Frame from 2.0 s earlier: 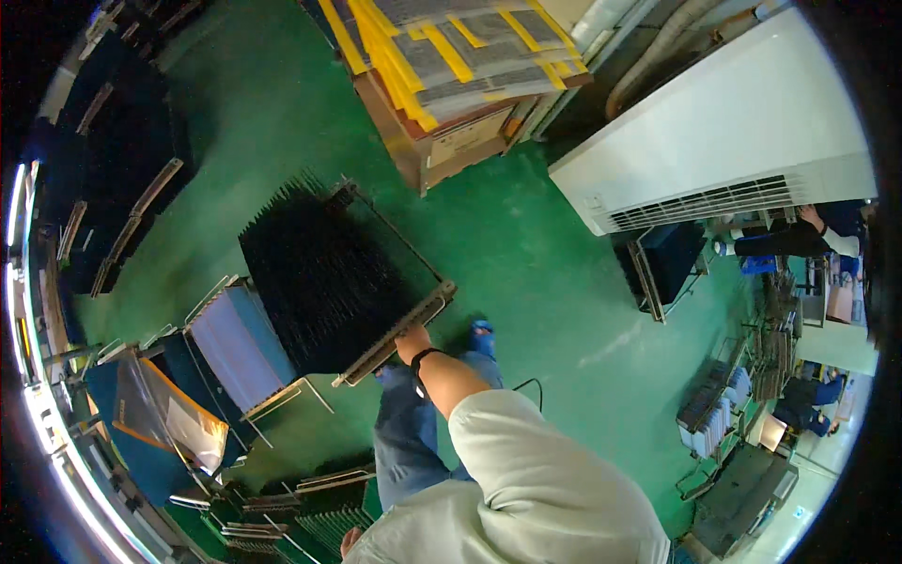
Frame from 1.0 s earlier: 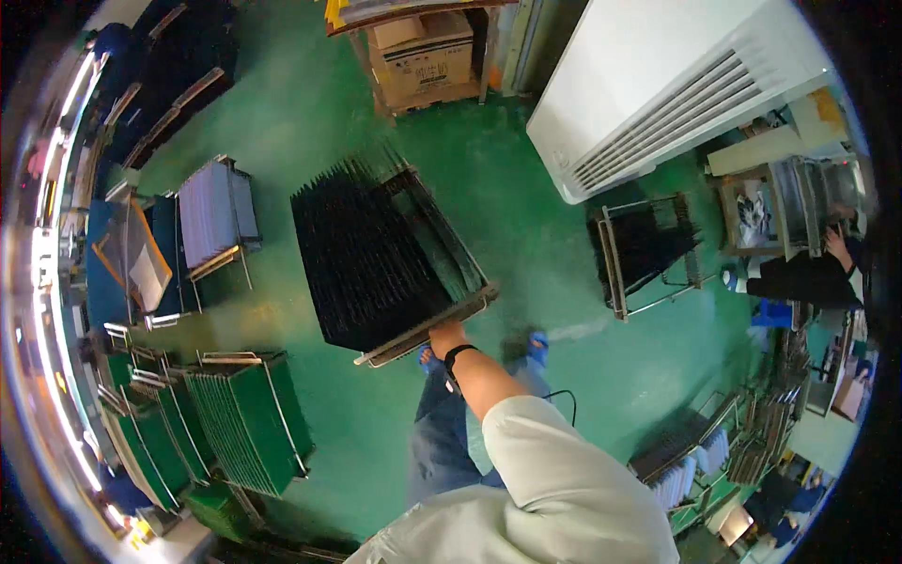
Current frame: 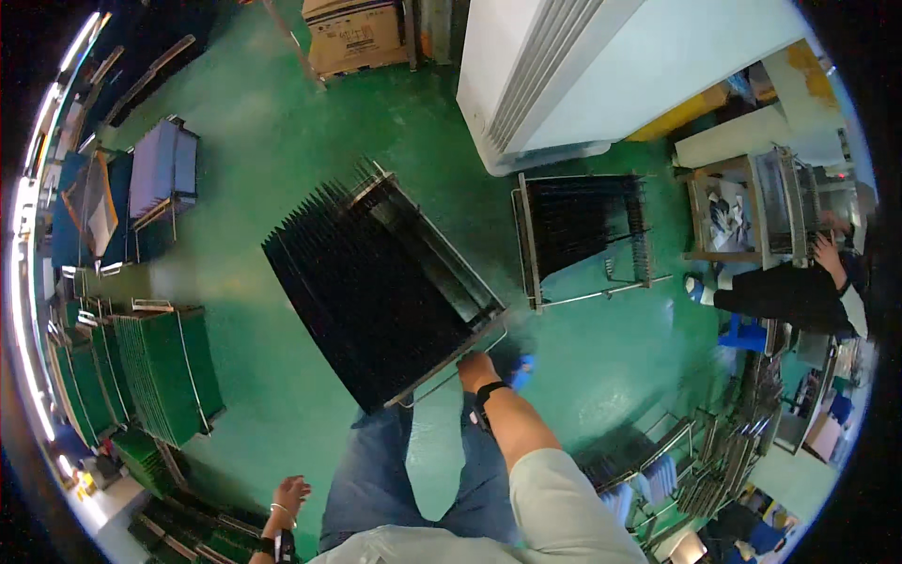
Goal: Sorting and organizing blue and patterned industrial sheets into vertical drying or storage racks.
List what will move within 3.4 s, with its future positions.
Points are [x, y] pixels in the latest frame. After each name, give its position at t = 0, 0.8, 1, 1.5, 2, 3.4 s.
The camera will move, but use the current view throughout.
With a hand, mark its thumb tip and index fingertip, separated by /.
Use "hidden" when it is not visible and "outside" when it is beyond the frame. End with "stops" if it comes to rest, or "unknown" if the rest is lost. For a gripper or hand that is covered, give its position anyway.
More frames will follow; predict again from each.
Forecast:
metal rack full of dark teal sheets: [378, 289] [420, 326] stops
metal rack partly filled with dark teal sheets: [585, 235] [585, 235] [585, 235] [587, 232] [621, 253] [649, 243]
left hand: [300, 482]/[305, 478] [365, 445]/[366, 444] [374, 459]/[377, 460] [401, 482]/[401, 484] [400, 481]/[400, 482] [348, 434]/[347, 435]
right hand: [464, 372]/[464, 367] [544, 444]/[539, 436] [592, 416]/[594, 416] [543, 311]/[551, 302] [645, 339]/[648, 327] [613, 310]/[613, 296]

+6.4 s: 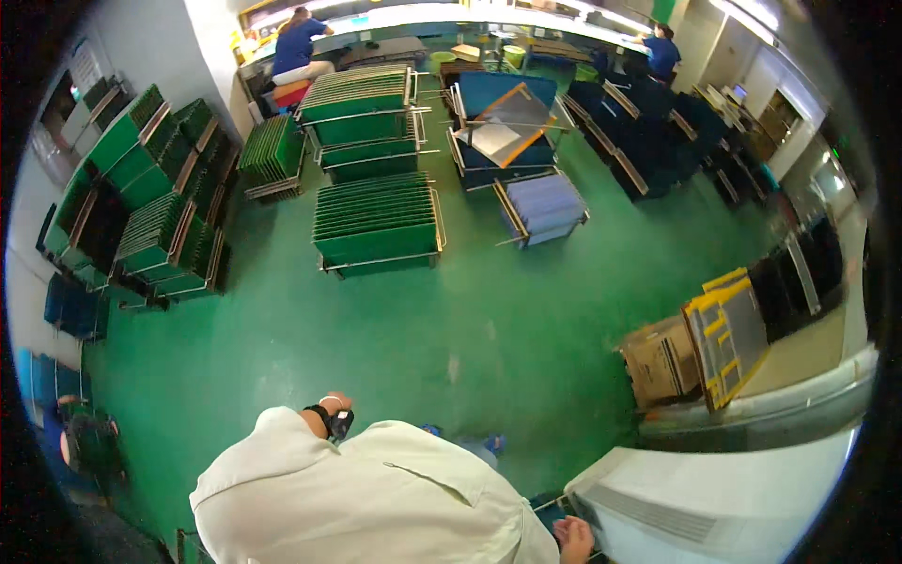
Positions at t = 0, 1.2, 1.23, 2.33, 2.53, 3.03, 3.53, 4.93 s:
pale blue copper-edged sheet: hidden hidden hidden hidden hidden [541, 228] [541, 230] [573, 175]
left hand: [348, 408]/[345, 406] [478, 241]/[476, 248] [489, 225]/[487, 233] [566, 222]/[562, 233] [599, 226]/[593, 245] [642, 215]/[636, 235] [639, 218]/[633, 238] [587, 163]/[577, 173]
right hand: [575, 522]/[569, 517] [716, 113]/[711, 108] [715, 111]/[710, 107] [615, 161]/[615, 163] [598, 175]/[598, 176] [569, 219]/[567, 218] [563, 222]/[565, 222] [572, 162]/[569, 172]

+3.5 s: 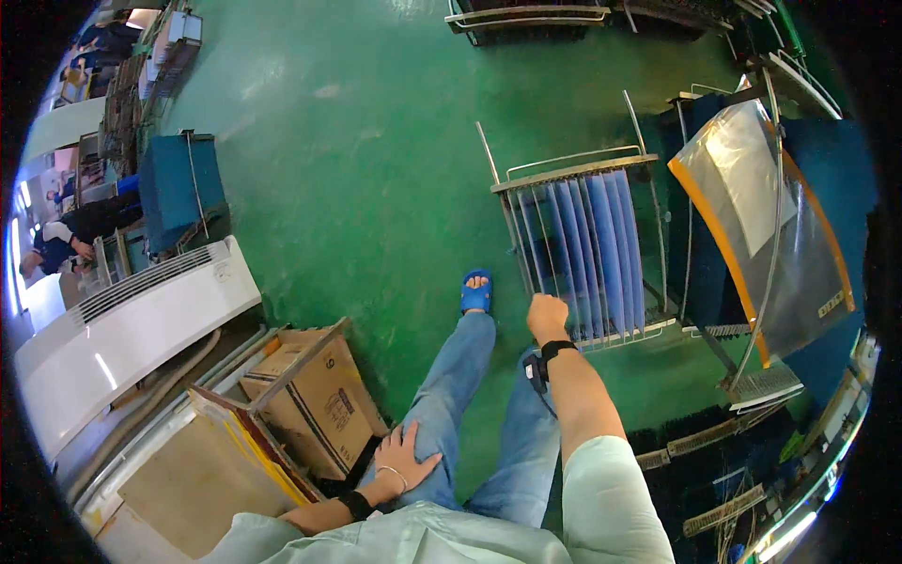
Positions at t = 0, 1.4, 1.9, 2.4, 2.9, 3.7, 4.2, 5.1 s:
pale blue copper-edged sheet: [527, 247] [542, 358] [566, 367] [542, 395] [554, 421] [525, 417] [459, 362] [703, 266]
left hand: [439, 457]/[412, 422] [449, 423]/[463, 358] [467, 445]/[463, 382] [417, 489]/[413, 412] [417, 543]/[398, 450] [380, 509]/[362, 429] [343, 380]/[347, 352] [383, 409]/[380, 400]
right hand: [537, 303]/[538, 307] [626, 375]/[606, 353] [637, 391]/[625, 363] [675, 393]/[641, 359] [691, 411]/[658, 372] [676, 402]/[626, 371] [551, 439]/[550, 433] [709, 340]/[710, 324]

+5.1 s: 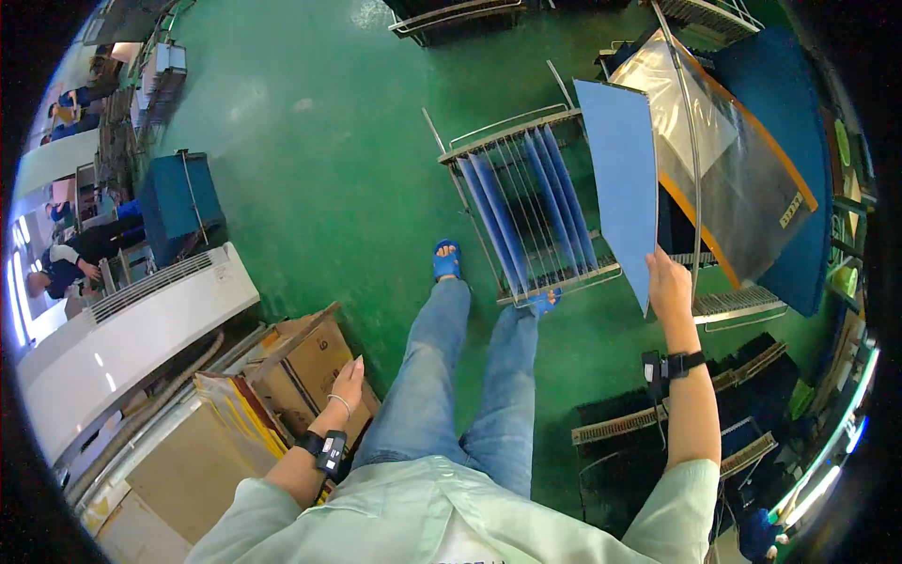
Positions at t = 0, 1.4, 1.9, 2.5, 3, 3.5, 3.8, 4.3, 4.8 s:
pale blue copper-edged sheet: [620, 183] [593, 189] [595, 211] hidden hidden hidden hidden hidden hidden
left hand: [358, 362]/[358, 358] [376, 372]/[377, 371] [385, 391]/[386, 381] [500, 315]/[492, 311] [781, 325]/[770, 318] [841, 301]/[834, 295] [841, 335]/[836, 328] [838, 339]/[836, 327] [818, 393]/[816, 389]
right hand: [651, 257]/[651, 243] [606, 295]/[615, 271] [631, 477]/[628, 471] [619, 492]/[616, 486] [749, 467]/[748, 457] [749, 462]/[747, 455] [765, 452]/[763, 446] [756, 472]/[753, 468] [772, 439]/[766, 434]

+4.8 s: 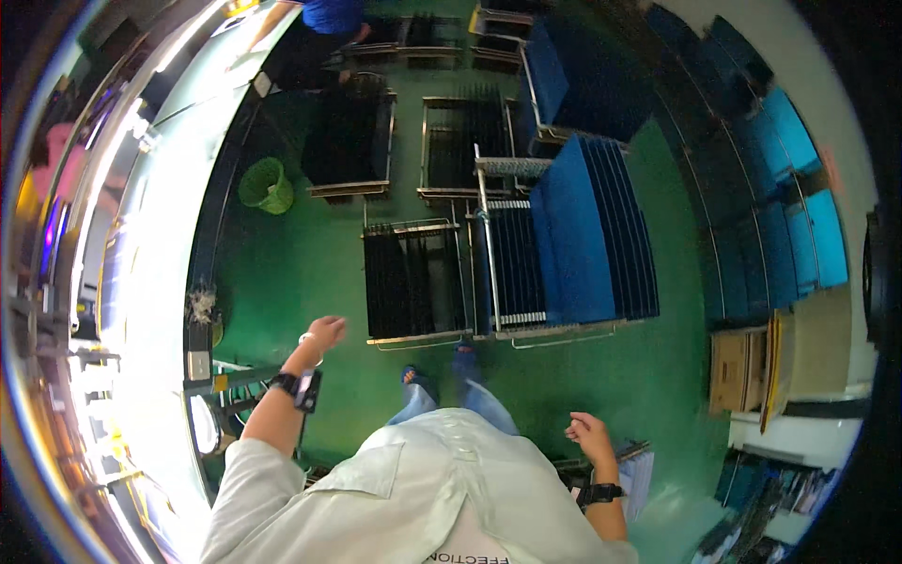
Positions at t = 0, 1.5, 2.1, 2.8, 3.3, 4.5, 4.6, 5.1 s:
bright blue sheet: hidden hidden hidden hidden [595, 224] [735, 202] [769, 210] [720, 258]
left hand: [342, 325]/[342, 323] [466, 247]/[461, 253] [482, 258]/[477, 267] [476, 308]/[461, 307] [467, 338]/[447, 334] [430, 368]/[432, 349] [421, 374]/[427, 353] [444, 398]/[439, 391]
right hand: [574, 421]/[571, 415] [581, 365]/[580, 361] [597, 353]/[594, 349] [664, 291]/[657, 290] [589, 269]/[600, 264] [786, 272]/[782, 278] [811, 288]/[804, 293] [727, 297]/[728, 311]

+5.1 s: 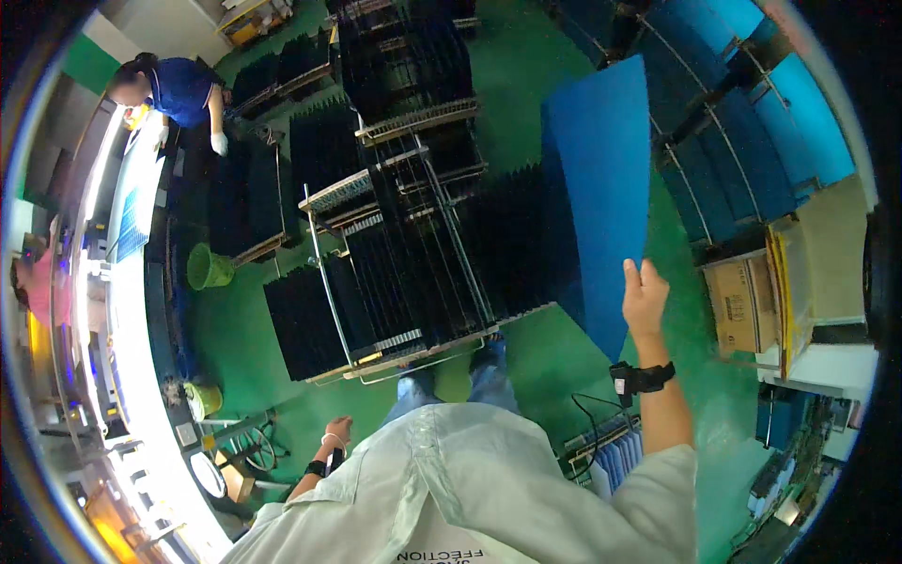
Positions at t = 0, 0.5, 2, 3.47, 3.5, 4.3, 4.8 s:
bright blue sheet: [603, 204] [559, 219] [522, 229] hidden hidden hidden hidden
bright blue sheet: hidden hidden [427, 254] [454, 218] [450, 218] [511, 168] [566, 186]
left hand: [351, 428]/[349, 421] [372, 462]/[371, 457] [388, 475]/[384, 472] [407, 460]/[406, 455] [408, 459]/[408, 454] [393, 408]/[393, 408] [383, 419]/[382, 420]
right hand: [629, 262]/[638, 282] [592, 267]/[599, 278] [542, 266]/[548, 272] [460, 233]/[464, 232] [456, 232]/[461, 228] [571, 170]/[575, 169] [599, 244]/[611, 256]

